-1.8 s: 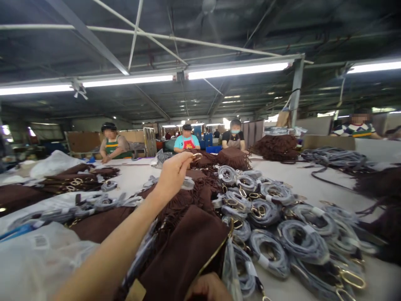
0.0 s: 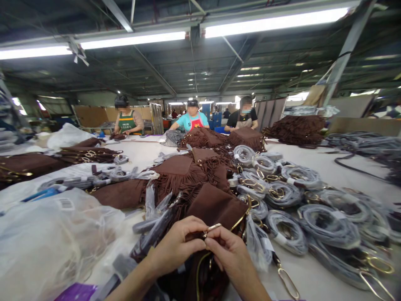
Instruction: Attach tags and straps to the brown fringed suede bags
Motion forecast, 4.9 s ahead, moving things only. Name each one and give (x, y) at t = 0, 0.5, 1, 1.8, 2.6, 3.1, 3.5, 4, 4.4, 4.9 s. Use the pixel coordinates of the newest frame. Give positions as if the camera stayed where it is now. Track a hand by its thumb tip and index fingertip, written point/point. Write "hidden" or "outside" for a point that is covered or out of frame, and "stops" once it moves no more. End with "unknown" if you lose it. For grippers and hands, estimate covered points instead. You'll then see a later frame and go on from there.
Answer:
brown fringed suede bag: (210, 227) (209, 224) (208, 223) (209, 225) (210, 225) (209, 223) (210, 226) (206, 233) (197, 233) (197, 223)
coiled plastic-wrapped strap with gold clasps: (183, 266) (170, 240) (168, 238) (174, 238) (175, 239) (177, 240) (179, 241) (187, 249) (233, 207) (241, 265)
left hand: (204, 243)/(213, 238) (203, 232)/(205, 240) (206, 225)/(204, 233) (216, 251)/(213, 233) (215, 251)/(213, 234) (212, 256)/(215, 242) (214, 260)/(216, 250) (187, 226)/(192, 229) (206, 281)/(213, 257) (195, 231)/(199, 238)
right hand: (204, 238)/(208, 246) (205, 235)/(213, 244) (235, 242)/(220, 233) (223, 239)/(218, 234) (215, 243)/(214, 255) (217, 249)/(221, 264) (217, 254)/(223, 273) (189, 239)/(191, 232) (239, 206)/(238, 207) (243, 257)/(245, 267)

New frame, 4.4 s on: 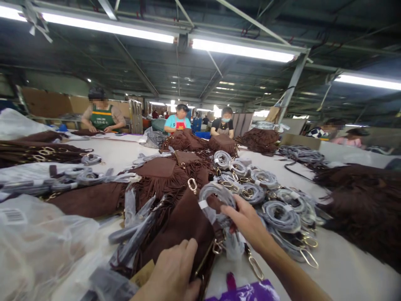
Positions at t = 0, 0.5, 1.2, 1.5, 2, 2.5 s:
brown fringed suede bag: (183, 234) (185, 224) (178, 226) (179, 235) (183, 231) (184, 231)
coiled plastic-wrapped strap with gold clasps: (217, 207) (224, 258) (185, 256) (182, 269) (183, 257) (187, 241)
left hand: (191, 281)/(198, 256) (183, 232)/(186, 239) (184, 239)/(188, 244) (186, 256)/(188, 249) (176, 243)/(185, 242) (175, 242)/(191, 229)
right hand: (222, 205)/(221, 206) (226, 251)/(227, 259) (196, 240)/(197, 251) (194, 291)/outside (218, 248)/(214, 251) (222, 228)/(217, 206)

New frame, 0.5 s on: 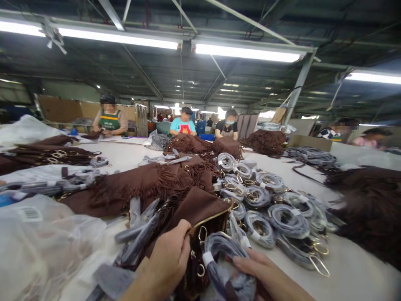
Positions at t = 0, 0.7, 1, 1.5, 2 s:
brown fringed suede bag: (188, 226) (181, 228) (181, 237) (185, 233) (187, 233)
coiled plastic-wrapped strap with gold clasps: (227, 261) (188, 259) (184, 270) (186, 259) (190, 243)
left hand: (185, 234)/(189, 240) (186, 241)/(191, 246) (188, 258)/(191, 251) (179, 244)/(188, 244) (178, 243)/(194, 231)
right hand: (229, 254)/(230, 263) (199, 243)/(200, 254) (197, 293)/outside (221, 251)/(217, 254) (225, 230)/(220, 209)

